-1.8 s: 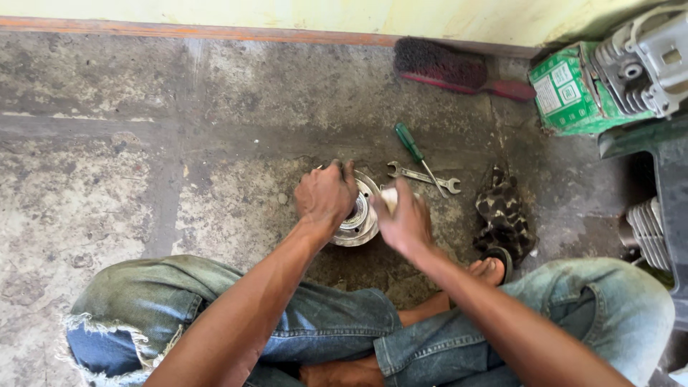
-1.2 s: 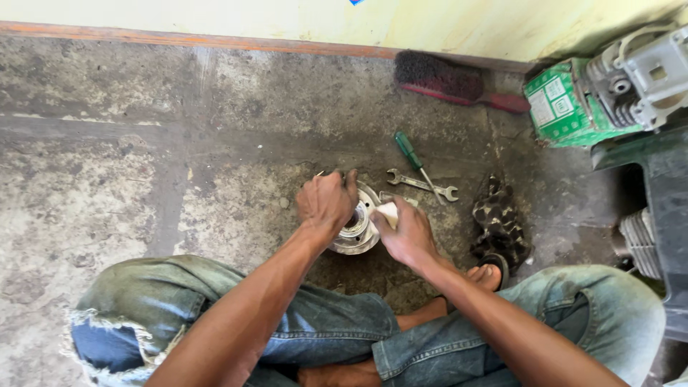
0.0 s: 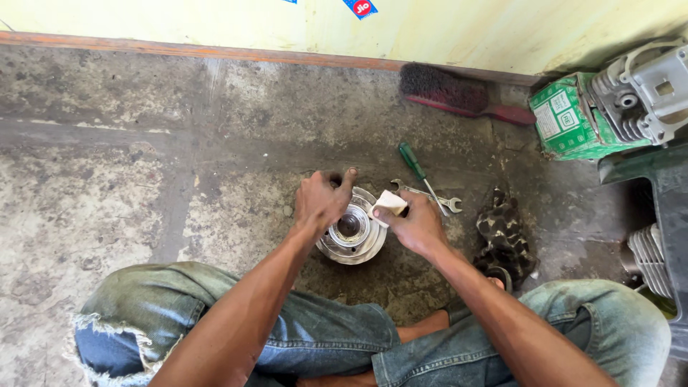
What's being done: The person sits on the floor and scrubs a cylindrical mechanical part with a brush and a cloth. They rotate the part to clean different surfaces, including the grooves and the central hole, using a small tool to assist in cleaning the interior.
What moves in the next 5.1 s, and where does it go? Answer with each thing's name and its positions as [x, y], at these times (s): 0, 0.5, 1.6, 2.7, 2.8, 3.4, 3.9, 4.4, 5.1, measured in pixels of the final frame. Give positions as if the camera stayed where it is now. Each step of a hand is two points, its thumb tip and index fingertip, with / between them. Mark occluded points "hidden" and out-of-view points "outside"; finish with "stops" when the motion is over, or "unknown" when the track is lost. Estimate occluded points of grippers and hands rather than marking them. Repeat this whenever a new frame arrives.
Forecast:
round silver metal pulley: [350, 226] [351, 221] [352, 221] [343, 205] stops
folded off-white sandpaper piece: [389, 205] [388, 198] [391, 219] [387, 222] [386, 214] [384, 198] hidden hidden hidden
left hand: [352, 172]/[342, 181] [356, 176]/[342, 176] [363, 182]/[352, 180] [338, 162]/[324, 167] [337, 163]/[322, 166] [336, 162]/[322, 166] [336, 162]/[322, 164] [341, 163]/[327, 167] [340, 163]/[329, 170]
right hand: [377, 213]/[385, 205] [375, 197]/[399, 180] [376, 218]/[390, 220] [380, 242]/[378, 212] [388, 238]/[377, 211] [398, 228]/[368, 207] [389, 227]/[364, 228] [387, 235]/[367, 233] [383, 234]/[365, 231]

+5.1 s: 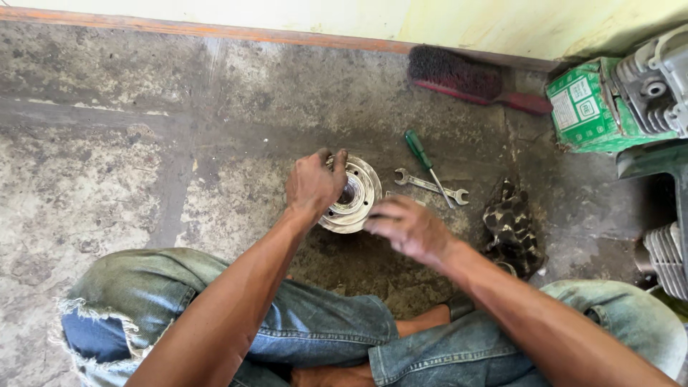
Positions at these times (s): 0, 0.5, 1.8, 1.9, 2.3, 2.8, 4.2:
left hand: [343, 151]/[332, 159] [340, 150]/[331, 152] [333, 152]/[319, 154] [337, 154]/[324, 156] [338, 154]/[327, 157] [347, 156]/[337, 158] [345, 154]/[335, 159]
right hand: [387, 226]/[368, 223] [385, 222]/[368, 222] [392, 220]/[372, 220] [392, 215]/[373, 213] [394, 224]/[372, 221] [396, 222]/[377, 219] [373, 221]/[371, 189]

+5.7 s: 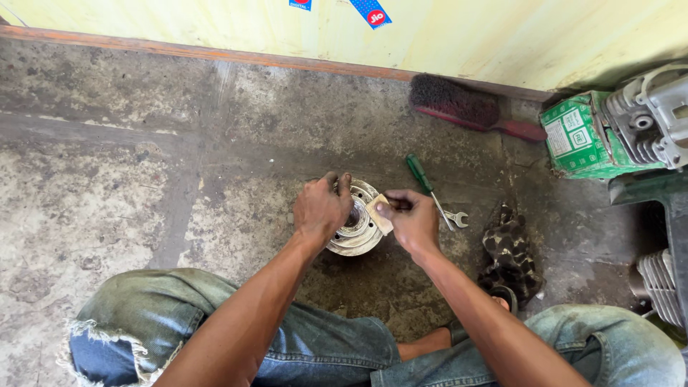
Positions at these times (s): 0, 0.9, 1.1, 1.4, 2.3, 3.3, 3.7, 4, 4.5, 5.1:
folded off-white sandpaper piece: [380, 213] [376, 213] [372, 204] [367, 193] hidden [379, 206] [417, 203] [391, 212] [386, 197] [411, 209]
right hand: [378, 207]/[385, 197] [377, 191]/[388, 195] [375, 193]/[385, 204] [368, 177]/[382, 187] [375, 194]/[385, 205] [380, 186]/[390, 201] [411, 203]/[416, 208] [386, 210]/[396, 204] [381, 197]/[391, 198] [404, 215]/[407, 211]

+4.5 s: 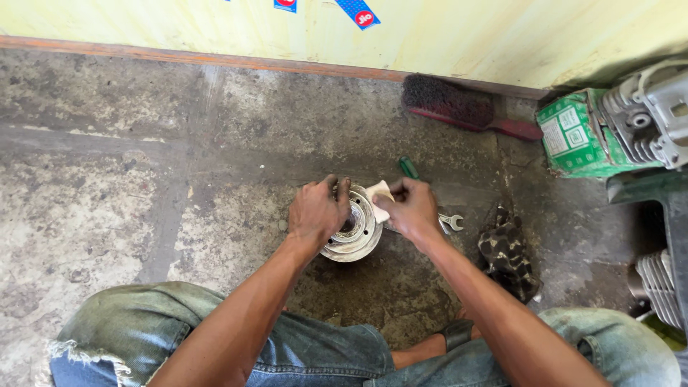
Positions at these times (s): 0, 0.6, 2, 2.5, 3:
folded off-white sandpaper piece: [380, 200] [405, 211] [385, 193] [397, 220] [394, 202]
right hand: [375, 200]/[385, 201] [398, 218]/[402, 213] [375, 197]/[396, 188] [381, 216]/[402, 203] [384, 203]/[408, 192]

